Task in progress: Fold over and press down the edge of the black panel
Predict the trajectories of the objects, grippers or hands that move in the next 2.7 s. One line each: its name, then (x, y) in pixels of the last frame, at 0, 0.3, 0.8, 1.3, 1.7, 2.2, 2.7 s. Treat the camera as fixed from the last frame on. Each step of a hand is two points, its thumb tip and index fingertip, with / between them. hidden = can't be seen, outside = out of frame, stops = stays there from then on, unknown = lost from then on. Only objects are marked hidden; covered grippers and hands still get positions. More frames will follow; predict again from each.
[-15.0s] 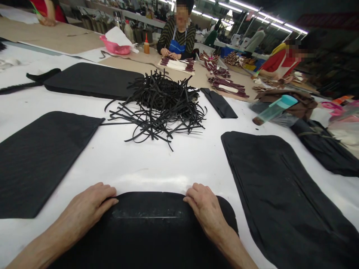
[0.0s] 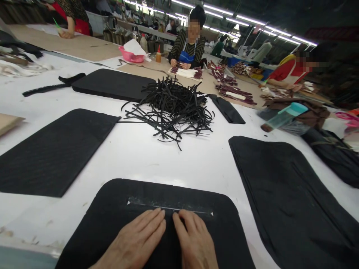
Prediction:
left hand: (141, 238)/(171, 224) (145, 235)/(170, 223) (147, 237)/(164, 225) (114, 237)/(137, 222) (108, 232)/(131, 217) (164, 265)/outside (147, 249)/(143, 256)
right hand: (185, 228)/(176, 216) (180, 224)/(171, 215) (182, 230)/(173, 216) (221, 237)/(207, 220) (228, 234)/(217, 222) (163, 257)/(157, 237) (199, 225)/(200, 239)

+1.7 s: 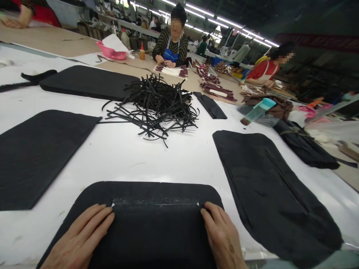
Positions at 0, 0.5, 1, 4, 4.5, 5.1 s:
black fabric panel with slit: (150, 229) (147, 228) (147, 228) (155, 220) (154, 220) (149, 223)
left hand: (90, 238)/(115, 219) (148, 258)/outside (132, 247)/(129, 254) unknown
right hand: (210, 219)/(201, 211) (145, 249)/(141, 232) (183, 215)/(184, 227) (204, 197)/(208, 208) (203, 198)/(205, 206) (185, 210)/(173, 198)

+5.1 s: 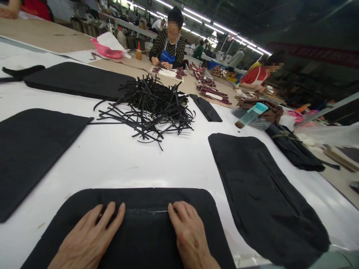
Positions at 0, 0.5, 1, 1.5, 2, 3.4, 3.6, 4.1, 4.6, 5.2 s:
black fabric panel with slit: (140, 234) (141, 235) (140, 235) (142, 235) (142, 237) (140, 240) (140, 242) (141, 250) (142, 246) (139, 243)
left hand: (94, 228)/(122, 210) (125, 223)/(145, 206) (145, 221)/(161, 204) (124, 226)/(144, 210) (68, 234)/(101, 213) (132, 248)/(153, 236) (131, 251)/(153, 236) (130, 244)/(145, 230) (171, 222)/(182, 219) (167, 223)/(173, 227)
right hand: (179, 218)/(166, 205) (169, 220)/(157, 203) (172, 217)/(164, 205) (199, 221)/(185, 206) (203, 223)/(186, 208) (162, 197)/(164, 200) (169, 191)/(168, 200) (181, 201)/(174, 211) (170, 198)/(170, 202) (186, 222)/(173, 217)

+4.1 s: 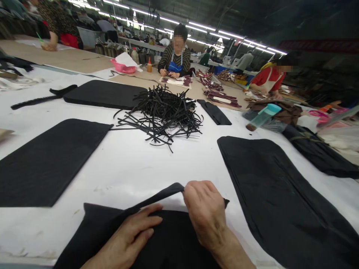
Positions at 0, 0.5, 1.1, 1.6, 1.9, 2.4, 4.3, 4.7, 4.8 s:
left hand: (146, 233)/(160, 222) (182, 217)/(193, 215) (179, 218)/(185, 224) (124, 213)/(133, 215) (137, 213)/(147, 215) (142, 215)/(151, 219) unknown
right hand: (191, 193)/(185, 203) (181, 192)/(181, 196) (197, 218)/(184, 212) (194, 217)/(183, 219) (171, 217)/(164, 217) (164, 214)/(159, 219) (215, 225)/(204, 217) (215, 227)/(200, 214) (219, 229)/(202, 215)

